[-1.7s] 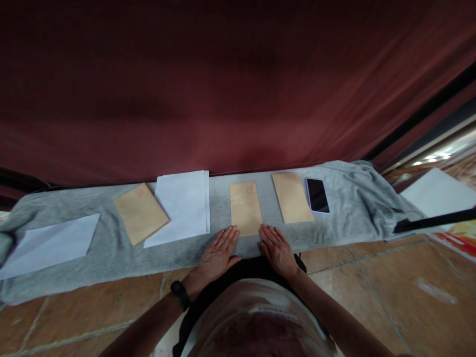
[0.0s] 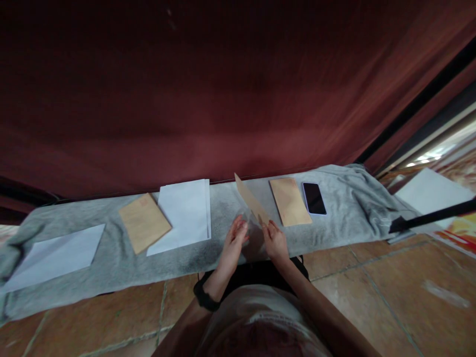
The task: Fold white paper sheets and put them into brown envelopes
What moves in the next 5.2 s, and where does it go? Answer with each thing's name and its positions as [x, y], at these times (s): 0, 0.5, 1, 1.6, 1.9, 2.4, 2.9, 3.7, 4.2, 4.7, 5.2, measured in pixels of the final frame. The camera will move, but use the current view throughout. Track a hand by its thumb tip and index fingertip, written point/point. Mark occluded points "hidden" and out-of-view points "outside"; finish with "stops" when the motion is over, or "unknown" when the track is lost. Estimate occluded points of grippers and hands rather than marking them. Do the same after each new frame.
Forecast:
brown envelope: [252, 201] [250, 212] [245, 214] stops
left hand: [244, 226]/[240, 218] [252, 235]/[246, 229] [237, 239]/[233, 232] [252, 204]/[251, 194] [253, 208]/[253, 197] [256, 227]/[258, 214] [258, 248]/[263, 232] [262, 261]/[262, 240] [262, 261]/[263, 241] [261, 260]/[263, 241] [258, 262]/[259, 243]
right hand: [264, 226]/[258, 221] [257, 232]/[255, 242] [253, 250]/[248, 234] [254, 248]/[248, 235] [257, 248]/[250, 237] [260, 247]/[253, 242] [263, 244]/[258, 246] [251, 225]/[246, 213] [249, 207]/[247, 195] [254, 227]/[249, 213] [262, 250]/[255, 234]

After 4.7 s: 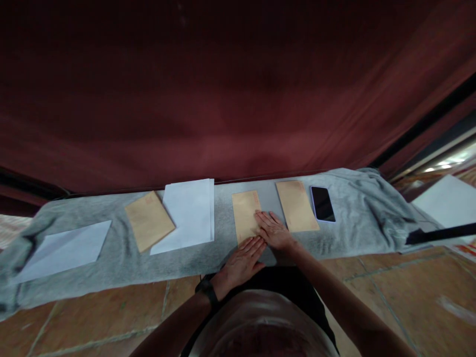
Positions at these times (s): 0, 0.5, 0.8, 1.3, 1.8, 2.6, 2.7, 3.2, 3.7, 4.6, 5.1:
left hand: [264, 266]/[267, 246] [261, 268]/[264, 248] [257, 265]/[261, 247] [259, 224]/[256, 210] [258, 208]/[256, 196] [260, 237]/[264, 223] [261, 242]/[264, 226] [258, 268]/[261, 244] [256, 271]/[258, 246] [240, 273]/[242, 248] [254, 248]/[255, 231]
right hand: [259, 231]/[254, 216] [266, 256]/[259, 239] [269, 261]/[261, 244] [269, 259]/[260, 244] unknown

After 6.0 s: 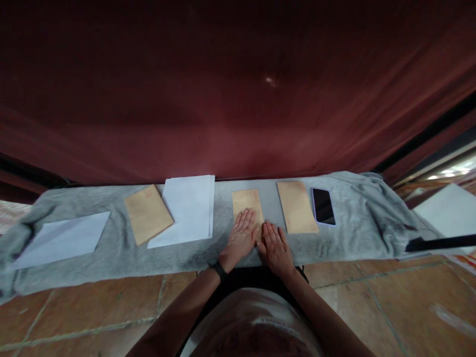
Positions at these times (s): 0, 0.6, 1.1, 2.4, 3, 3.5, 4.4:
brown envelope: [248, 215] [248, 215] [247, 216] [248, 215] [248, 217] [248, 217] [232, 222]
left hand: [256, 229]/[255, 214] [254, 213]/[250, 200] [248, 209]/[243, 198] [260, 234]/[263, 220] [260, 254]/[264, 241] [263, 243]/[268, 235] [230, 254]/[226, 255]
right hand: [259, 244]/[263, 226] [260, 243]/[263, 225] [259, 242]/[263, 225] [268, 241]/[266, 225] stops

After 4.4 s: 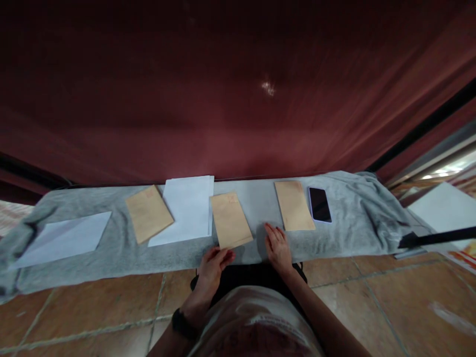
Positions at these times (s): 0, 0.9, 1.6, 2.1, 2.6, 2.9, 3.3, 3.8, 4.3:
brown envelope: [231, 220] [241, 218] stops
left hand: [229, 250]/[225, 252] [230, 244]/[229, 249] [246, 209]/[241, 197] [248, 220]/[251, 209] [249, 247]/[253, 231] [244, 263]/[248, 242] [239, 265]/[245, 246] stops
right hand: [269, 239]/[264, 225] [251, 256]/[243, 241] [251, 254]/[243, 242] [252, 254]/[243, 242] [252, 254]/[245, 243] [252, 255]/[245, 242] [248, 245]/[241, 234] [241, 210]/[238, 200] [249, 239]/[241, 226]

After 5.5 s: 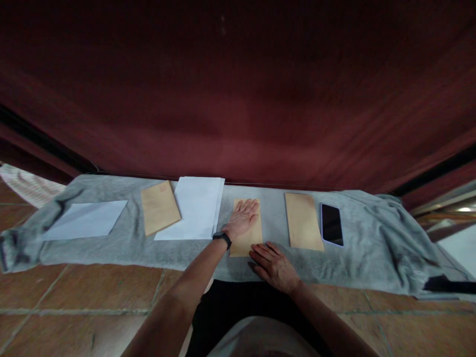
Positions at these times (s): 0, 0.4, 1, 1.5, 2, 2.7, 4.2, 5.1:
left hand: [256, 217]/[260, 205] [260, 234]/[265, 222] [260, 267]/[264, 245] [249, 278]/[258, 252] [235, 277]/[245, 254] [229, 277]/[241, 257] stops
right hand: [255, 269]/[249, 256] [258, 268]/[250, 256] [261, 266]/[253, 257] [261, 265]/[254, 257] [261, 265]/[254, 257] [242, 269]/[238, 251] [246, 213]/[250, 200] [242, 229]/[249, 214]

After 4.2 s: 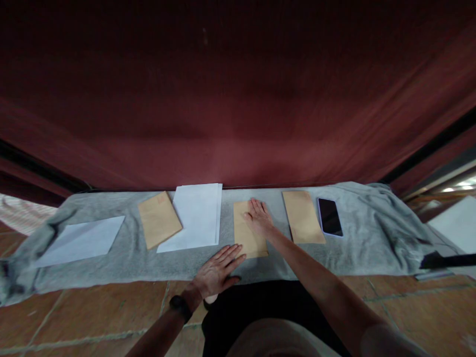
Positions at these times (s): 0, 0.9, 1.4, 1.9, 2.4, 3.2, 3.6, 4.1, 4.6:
left hand: [236, 279]/[246, 258] [236, 278]/[246, 258] [236, 278]/[245, 260] [242, 274]/[247, 254] [264, 245]/[263, 226] [265, 224]/[262, 209] [264, 238]/[265, 222] [265, 258]/[265, 239] [256, 279]/[258, 255]
right hand: [247, 215]/[249, 202] [244, 231]/[250, 215] [242, 259]/[238, 242] [259, 275]/[257, 254] [262, 271]/[259, 255] stops

